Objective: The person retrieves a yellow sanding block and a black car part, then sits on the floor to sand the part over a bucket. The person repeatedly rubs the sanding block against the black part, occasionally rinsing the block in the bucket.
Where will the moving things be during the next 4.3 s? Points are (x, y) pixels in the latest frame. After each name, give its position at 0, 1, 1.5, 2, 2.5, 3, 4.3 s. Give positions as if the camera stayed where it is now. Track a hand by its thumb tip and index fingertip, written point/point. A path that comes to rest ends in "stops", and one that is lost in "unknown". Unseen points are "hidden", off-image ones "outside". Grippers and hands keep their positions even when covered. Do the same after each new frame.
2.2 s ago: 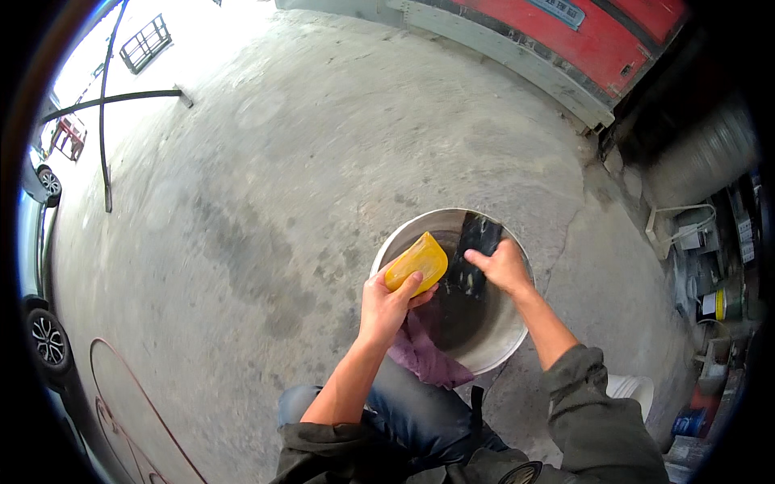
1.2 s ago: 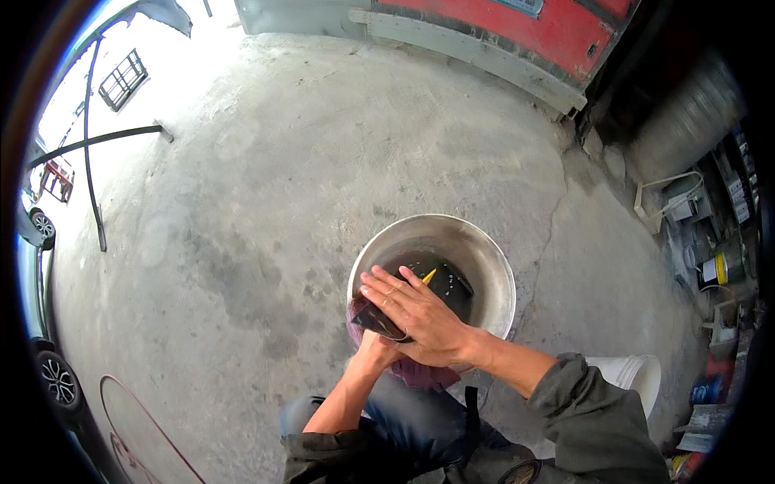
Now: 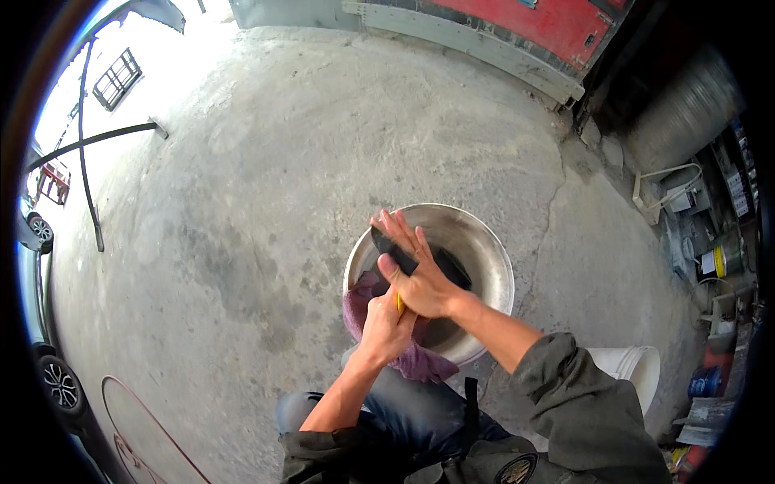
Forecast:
yellow sanding block: (401, 299) (402, 302) (411, 274) (399, 281) (399, 282) (398, 282) (395, 299)
folded black sandpaper sheet: (394, 252) (401, 257) (377, 270) (363, 283) (381, 262) (453, 243) (426, 268)
left hand: (414, 307)/(416, 290) (416, 306)/(416, 287) (402, 316)/(406, 292) (393, 309)/(390, 290) (402, 303)/(400, 277) (399, 294)/(406, 275) (408, 299)/(397, 281)
right hand: (376, 262)/(376, 220) (377, 265)/(381, 218) (362, 283)/(356, 232) (342, 306)/(333, 251) (360, 280)/(360, 233) (459, 221)/(438, 215) (419, 287)/(418, 275)

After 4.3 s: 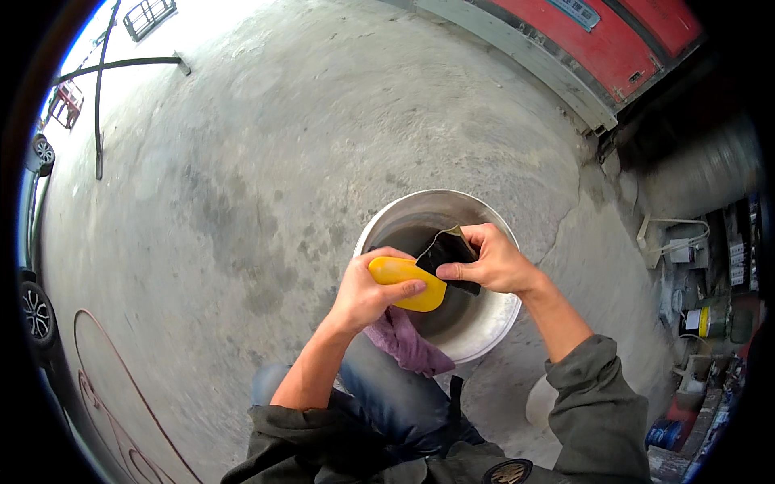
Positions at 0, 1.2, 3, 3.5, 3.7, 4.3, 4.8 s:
yellow sanding block: (408, 283) (389, 261) stops
folded black sandpaper sheet: (448, 257) (432, 277) (430, 270) (429, 280) (429, 264) stops
left hand: (422, 286)/(413, 264) (383, 229)/(379, 246) (382, 229)/(388, 245) (371, 223)/(381, 246) stops
right hand: (438, 275)/(438, 262) (410, 283)/(416, 266) (408, 266)/(408, 260) (406, 278)/(406, 266) (405, 260)/(405, 251) stops

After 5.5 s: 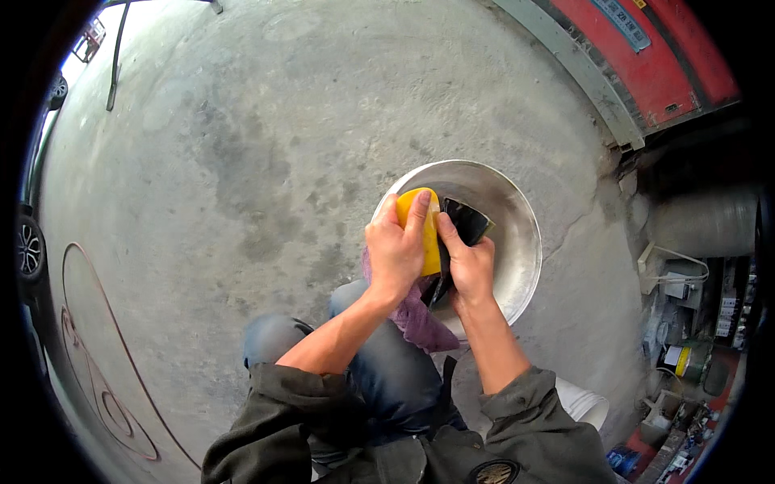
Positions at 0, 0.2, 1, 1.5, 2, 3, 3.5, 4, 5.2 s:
yellow sanding block: (420, 231) (414, 226) (394, 211) (418, 194) (451, 224) (441, 238) (448, 236) (442, 240) (443, 243)
folded black sandpaper sheet: (461, 232) (458, 238) (448, 233) (468, 244) (505, 209) (464, 225) (484, 208) (460, 218) (458, 210)
left hand: (424, 193)/(414, 210) (409, 181)/(407, 205) (373, 165)/(387, 189) (413, 204)/(410, 182) (448, 225)/(446, 209) (446, 248)/(437, 226) (455, 243)/(448, 223) (453, 255)/(439, 232) (454, 251)/(445, 224)
right hand: (436, 221)/(435, 214) (433, 229)/(433, 218) (434, 239)/(434, 239) (439, 256)/(441, 241) (488, 209)/(495, 202) (446, 224)/(447, 217) (465, 203)/(467, 204) (441, 211)/(449, 213) (436, 210)/(446, 207)

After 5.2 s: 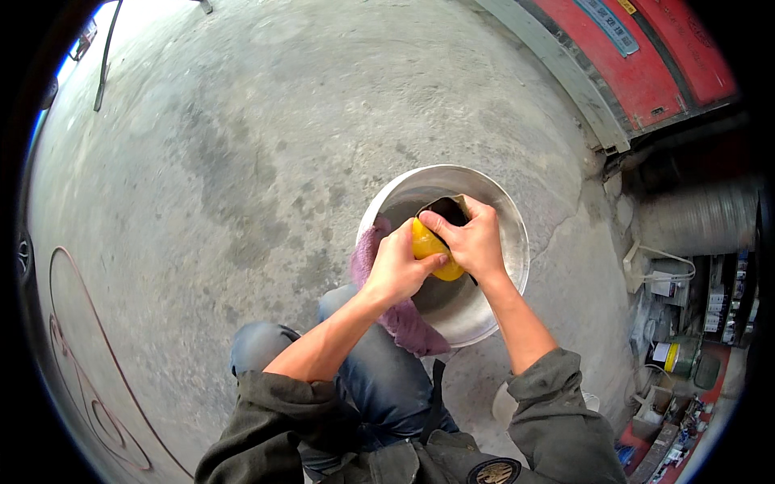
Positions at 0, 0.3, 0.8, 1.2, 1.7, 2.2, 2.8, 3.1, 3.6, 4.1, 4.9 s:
yellow sanding block: (432, 248) (438, 241) (428, 235) (428, 244) (422, 247) (427, 249) (421, 247) (435, 245) (422, 236) (430, 223) (449, 229)
folded black sandpaper sheet: (447, 215) (464, 211) (444, 214) (443, 215) (437, 220) (444, 221) (441, 225) (456, 209) (473, 212) (490, 216) (484, 207)
left hand: (444, 256)/(434, 229) (445, 253)/(436, 229) (429, 256)/(425, 240) (439, 253)/(431, 235) (427, 255)/(419, 242) (433, 257)/(425, 242) (424, 257)/(419, 246) (428, 256)/(422, 237) (429, 233)/(426, 225) (431, 219)/(429, 212) (459, 237)/(456, 207)
right hand: (426, 215)/(436, 212) (437, 206)/(443, 206) (422, 204)/(443, 215) (422, 211)/(442, 214) (414, 214)/(431, 219) (424, 214)/(437, 213) (425, 215)/(437, 217) (440, 192)/(441, 196) (418, 256)/(421, 251) (471, 209)/(481, 202) (472, 194)/(486, 192)

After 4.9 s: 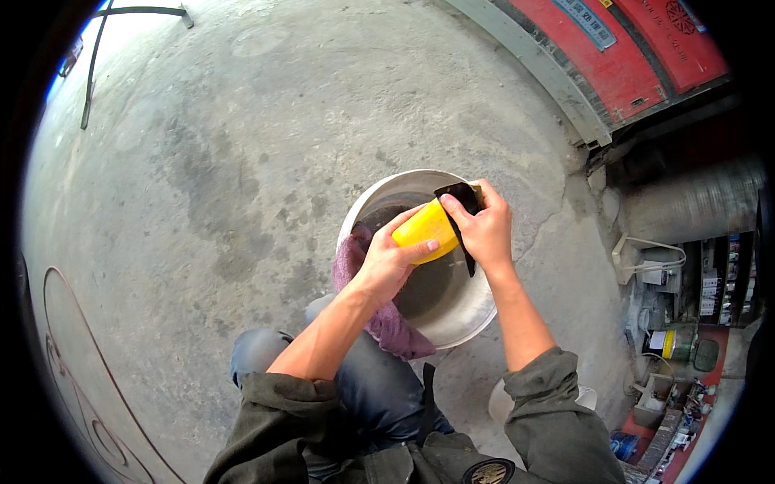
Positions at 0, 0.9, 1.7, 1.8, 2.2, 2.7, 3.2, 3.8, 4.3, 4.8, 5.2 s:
yellow sanding block: (426, 232) (413, 214) (406, 215) (411, 211) (399, 215) (392, 218) (396, 222) (398, 215) (426, 246) (414, 244) (418, 236)
folded black sandpaper sheet: (460, 208) (419, 239) (415, 228) (411, 229) (421, 220) (415, 221) (423, 223) (450, 208) (461, 213) (451, 220) (457, 213)
left hand: (437, 239)/(433, 210) (408, 246)/(420, 217) (402, 246)/(408, 231) (397, 245)/(405, 228) (392, 236)/(404, 211) (392, 241)/(401, 219) (393, 242)/(404, 219) (403, 228)/(406, 208) (422, 237)/(426, 230) (414, 223)/(420, 222) (429, 240)/(429, 207)
right hand: (448, 196)/(462, 194) (410, 218)/(419, 220) (397, 214)/(415, 228) (397, 213)/(414, 225) (398, 204)/(412, 214) (395, 210)/(403, 213) (403, 202)/(412, 209) (434, 187)/(437, 194) (443, 194)/(442, 206) (432, 203)/(434, 212) (443, 194)/(449, 202)

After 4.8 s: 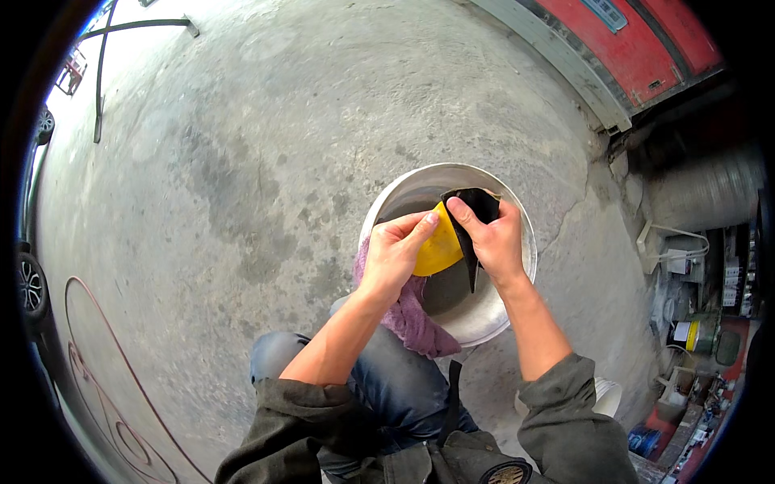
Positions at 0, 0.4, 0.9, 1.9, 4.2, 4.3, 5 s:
folded black sandpaper sheet: (473, 215) (480, 207) (448, 213) (462, 208) (447, 218) stops
left hand: (435, 219)/(442, 218) (451, 237)/(451, 202) (437, 242)/(437, 205) (445, 246)/(444, 211) (435, 250)/(437, 218) (436, 253)/(438, 217) (438, 242)/(438, 207)
right hand: (453, 199)/(456, 207) (464, 188)/(471, 196) (433, 198)/(454, 212) (445, 193)/(448, 195) (435, 204)/(451, 212) (438, 198)/(454, 206) (442, 202)/(450, 212)

